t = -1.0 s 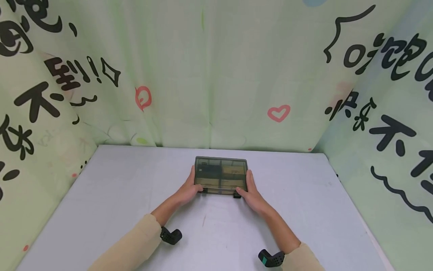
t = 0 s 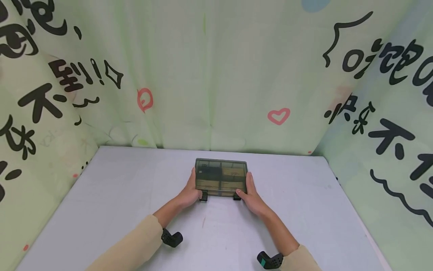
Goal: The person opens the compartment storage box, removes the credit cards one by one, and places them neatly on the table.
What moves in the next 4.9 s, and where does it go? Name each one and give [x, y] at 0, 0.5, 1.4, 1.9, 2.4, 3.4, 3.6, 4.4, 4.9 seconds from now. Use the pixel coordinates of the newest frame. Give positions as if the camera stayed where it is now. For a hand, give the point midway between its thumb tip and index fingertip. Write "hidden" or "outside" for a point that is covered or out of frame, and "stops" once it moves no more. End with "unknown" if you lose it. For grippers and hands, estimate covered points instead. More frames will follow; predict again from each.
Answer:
right hand: [248, 179] [248, 179] [249, 181] [250, 181] [252, 177] [255, 168] [256, 165] [255, 159] [255, 157]

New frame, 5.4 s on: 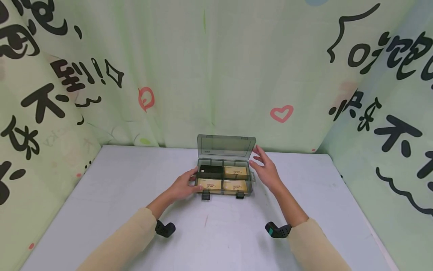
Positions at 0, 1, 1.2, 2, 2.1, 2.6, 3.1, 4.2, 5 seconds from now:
right hand: [258, 152] [255, 150] [255, 150] [253, 148] [253, 148] [252, 147] [253, 149] [252, 163] [248, 165]

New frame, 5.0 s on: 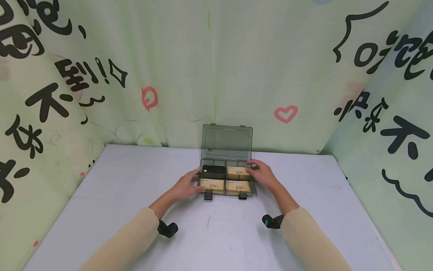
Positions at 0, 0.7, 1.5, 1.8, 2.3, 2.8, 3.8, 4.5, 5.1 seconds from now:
yellow credit card stack: [238, 172] [238, 172] [238, 171] [238, 170] [238, 172] [238, 171] [238, 169] [240, 166] [244, 162]

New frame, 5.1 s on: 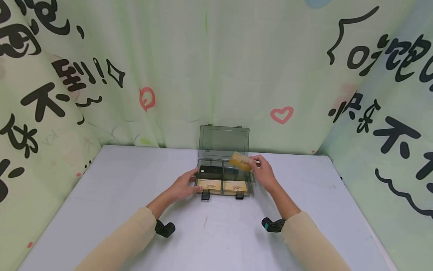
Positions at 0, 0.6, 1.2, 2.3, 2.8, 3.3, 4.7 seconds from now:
yellow credit card stack: [242, 162] [247, 161] [254, 163] [264, 167] [265, 171] [262, 174] [261, 175]
right hand: [254, 160] [259, 160] [266, 163] [278, 164] [278, 167] [275, 170] [273, 171]

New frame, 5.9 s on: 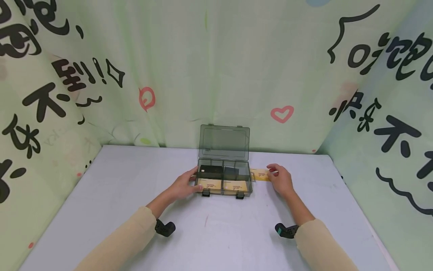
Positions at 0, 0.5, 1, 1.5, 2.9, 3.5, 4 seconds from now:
right hand: [272, 169] [264, 172] [258, 175] [256, 176] [247, 182] stops

